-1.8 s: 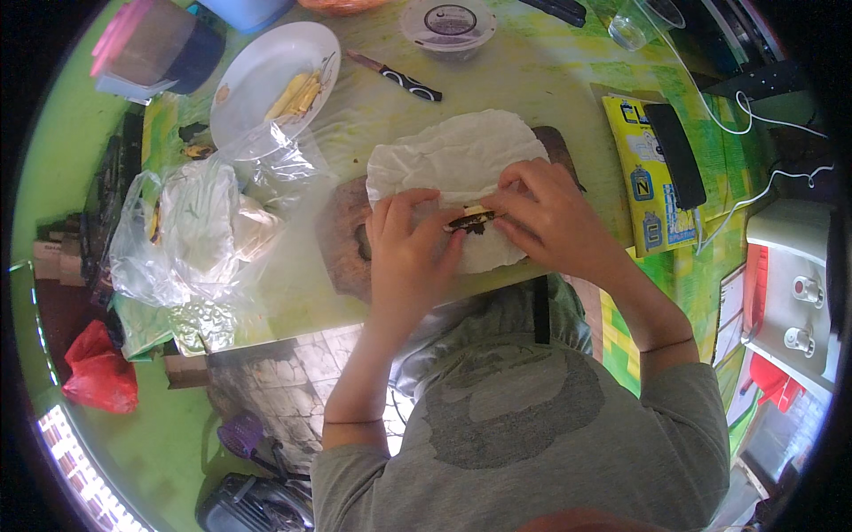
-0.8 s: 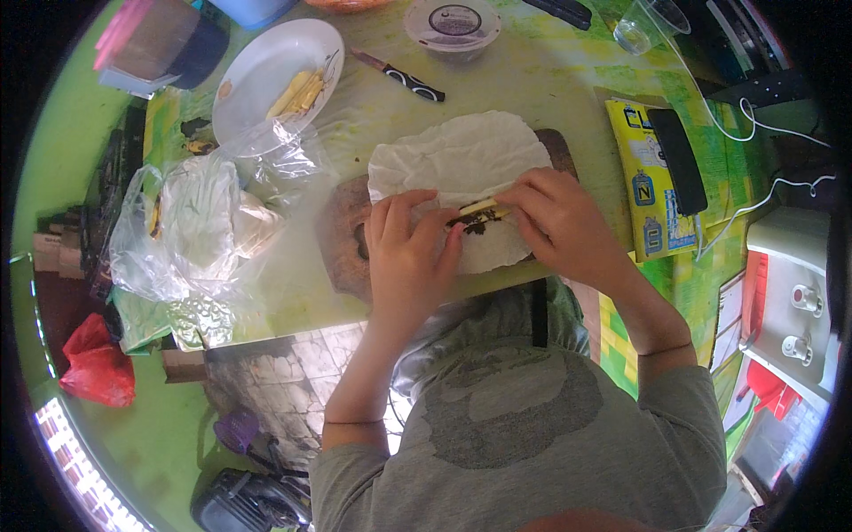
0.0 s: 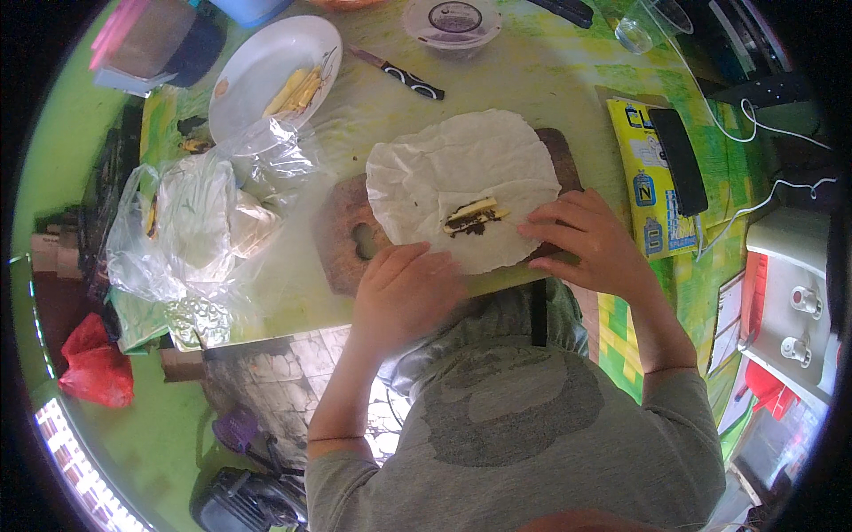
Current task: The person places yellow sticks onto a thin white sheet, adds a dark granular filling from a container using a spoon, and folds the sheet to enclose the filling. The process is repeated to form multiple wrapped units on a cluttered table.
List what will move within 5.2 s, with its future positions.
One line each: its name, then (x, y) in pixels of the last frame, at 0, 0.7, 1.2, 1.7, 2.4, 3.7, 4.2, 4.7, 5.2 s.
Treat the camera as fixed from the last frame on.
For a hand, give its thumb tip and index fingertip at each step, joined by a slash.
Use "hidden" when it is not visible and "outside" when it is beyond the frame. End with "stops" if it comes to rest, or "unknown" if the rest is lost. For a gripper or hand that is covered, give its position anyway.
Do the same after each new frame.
left hand: (453, 287)/(453, 264) (460, 282)/(463, 262) (472, 275)/(476, 259) (477, 278)/(480, 258) (441, 265)/(449, 248) (435, 246)/(454, 206) (451, 256)/(469, 212) (509, 250)/(516, 210) (510, 251)/(515, 208)
right hand: (539, 264)/(528, 232) (531, 250)/(530, 236) (524, 271)/(523, 254) (520, 255)/(524, 242) (535, 246)/(526, 234) (520, 208)/(505, 189) (528, 214)/(505, 191) (555, 223)/(570, 201) (547, 207)/(566, 197)

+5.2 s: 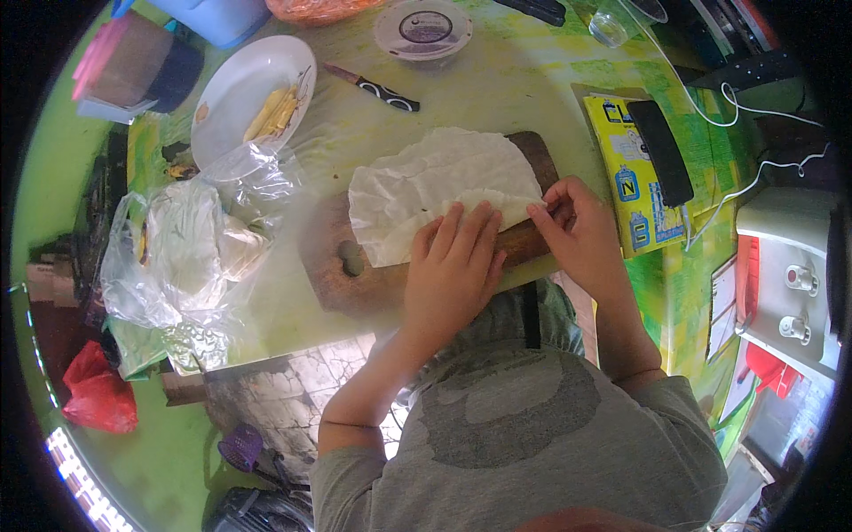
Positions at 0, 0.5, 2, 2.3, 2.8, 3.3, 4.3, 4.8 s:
thin white pastry wrapper: (446, 192) (445, 190) (423, 194) (426, 195) (424, 195) (425, 194) (425, 193) (434, 186)
right hand: (529, 210)/(547, 199) (525, 200)/(541, 175) (495, 239)/(478, 216) (495, 239)/(476, 220) (494, 239)/(475, 221) (495, 240)/(474, 219) (481, 246)/(441, 230) (477, 247)/(442, 228)

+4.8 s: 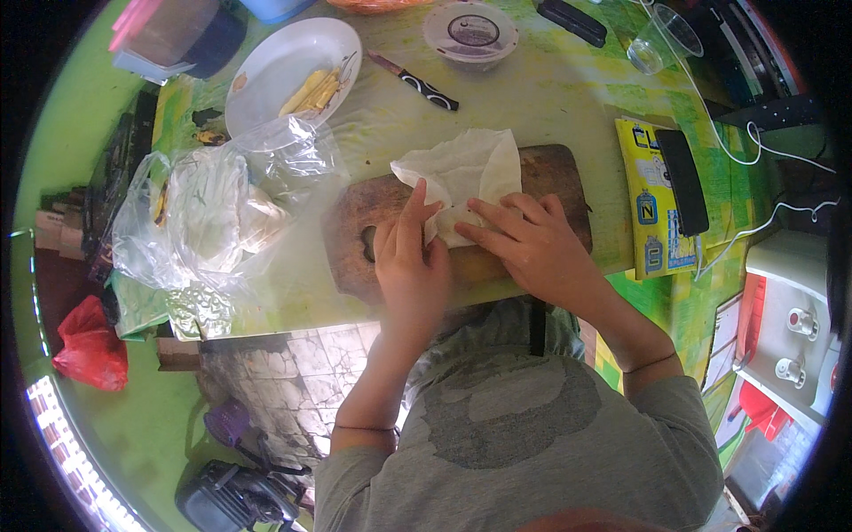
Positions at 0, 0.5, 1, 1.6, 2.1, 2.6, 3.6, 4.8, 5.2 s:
thin white pastry wrapper: (465, 185) (472, 179) (470, 186) (477, 182) (463, 161) (461, 183) (477, 193) (477, 186) (477, 183)
left hand: (429, 238)/(425, 183) (449, 236)/(462, 195) (450, 231)/(446, 218) (472, 235)/(477, 220) (481, 245)/(479, 221) (486, 247)/(489, 223) (489, 250)/(490, 224) (468, 257)/(473, 233) (465, 251)/(475, 226)
right hand: (497, 250)/(466, 227) (502, 250)/(473, 223) (504, 236)/(495, 216) (503, 238)/(495, 224) (488, 219)/(463, 198) (493, 204)/(474, 182) (466, 144)/(478, 139) (505, 254)/(492, 226) (497, 249)/(488, 220)

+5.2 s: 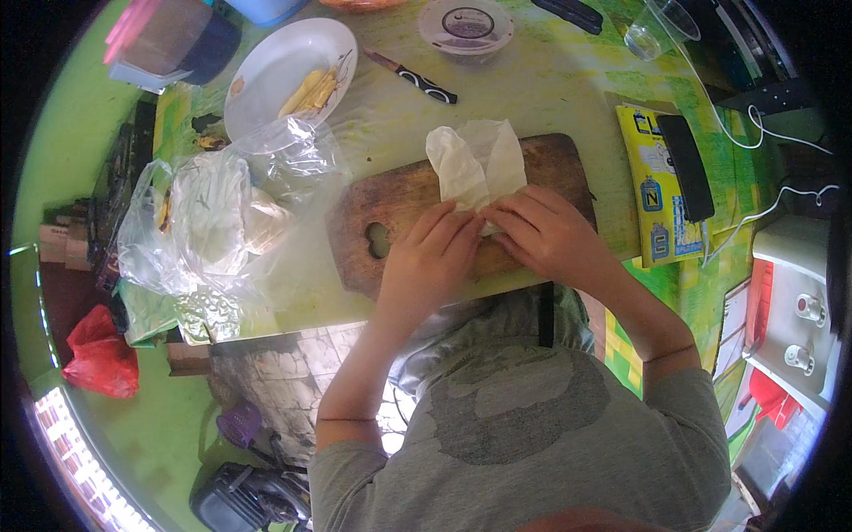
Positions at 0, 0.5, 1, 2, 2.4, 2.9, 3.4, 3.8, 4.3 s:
thin white pastry wrapper: (479, 176) (478, 176) (477, 176) (475, 175) (475, 172) (475, 170) (475, 169) (480, 193) (483, 197)
left hand: (470, 244)/(479, 218) (473, 244)/(480, 217) (466, 238)/(475, 212) (448, 206)/(446, 180) (456, 224)/(460, 203) (454, 220)/(456, 197) (451, 214)/(454, 198) (457, 237)/(459, 219) (451, 231)/(454, 210)
right hand: (502, 242)/(492, 213) (504, 231)/(494, 211) (510, 233)/(495, 206) (512, 197)/(510, 172) (514, 214)/(507, 188) (520, 206)/(506, 182) (529, 206)/(511, 183) (532, 229)/(517, 211) (531, 217)/(523, 201)

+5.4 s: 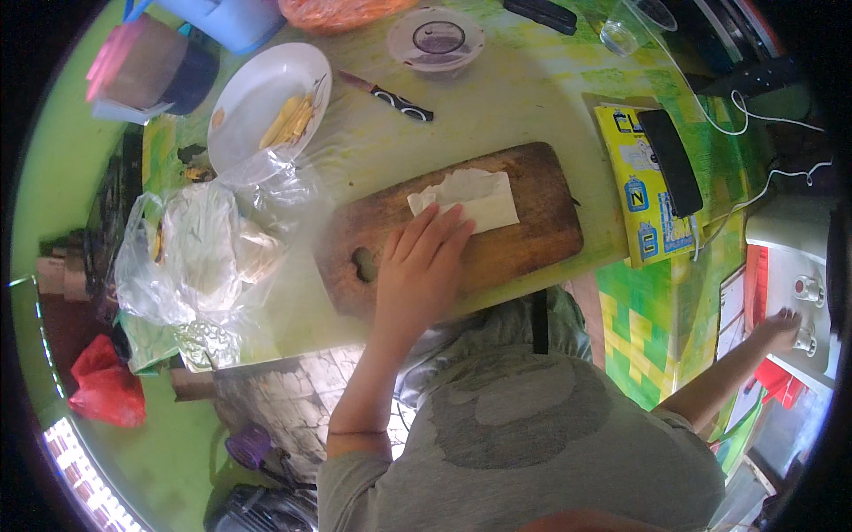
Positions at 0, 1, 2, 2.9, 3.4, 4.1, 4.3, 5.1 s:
thin white pastry wrapper: (475, 202) (471, 202) (473, 199) (446, 204) (458, 208) (468, 208) stops
left hand: (449, 255)/(468, 223) (447, 250)/(465, 220) (435, 253)/(450, 222) (453, 254)/(463, 223) (452, 259)/(468, 223) (446, 247)/(451, 220) (441, 244)/(448, 217) (429, 219)/(434, 197)
right hand: (799, 314)/(797, 310) (798, 359)/(803, 349) (788, 321)/(792, 318) (452, 200)/(443, 190) (451, 189)/(447, 181) (513, 230)/(501, 203) (514, 228)/(499, 200) (509, 205)/(499, 185)

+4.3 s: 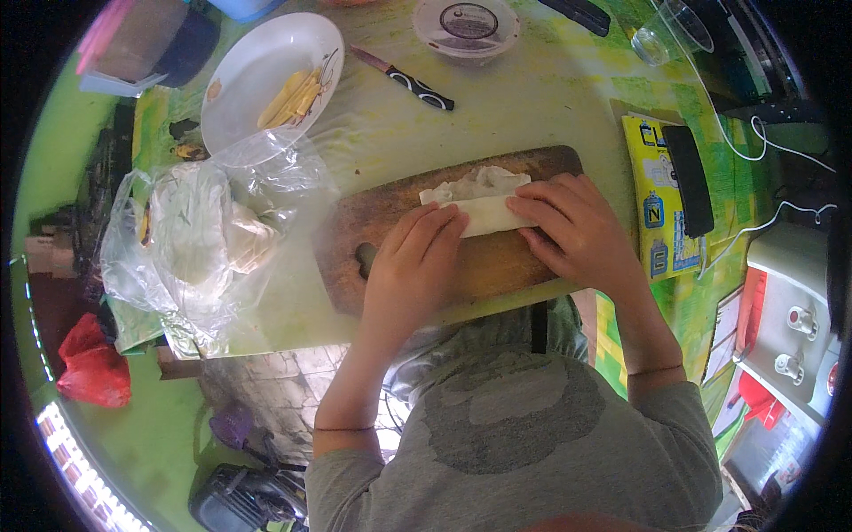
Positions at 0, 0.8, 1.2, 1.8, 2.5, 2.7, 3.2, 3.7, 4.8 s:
thin white pastry wrapper: (482, 209) (485, 205) (482, 196) (495, 189) (489, 204) (492, 217) (499, 231) stops
left hand: (450, 246)/(462, 218) (441, 219)/(449, 196) (442, 202)/(453, 175) (471, 218)/(481, 179) (480, 208)/(483, 195) (489, 220)/(486, 205) (507, 254)/(496, 223) (497, 262)/(491, 245) (491, 266)/(493, 255)
right hand: (529, 234)/(518, 204) (528, 210)/(519, 188) (524, 199)/(515, 169) (524, 210)/(510, 174) (511, 211)/(509, 203) (509, 216)/(508, 210) (508, 208)/(495, 203) (509, 195)/(500, 189) (510, 186)/(499, 205)

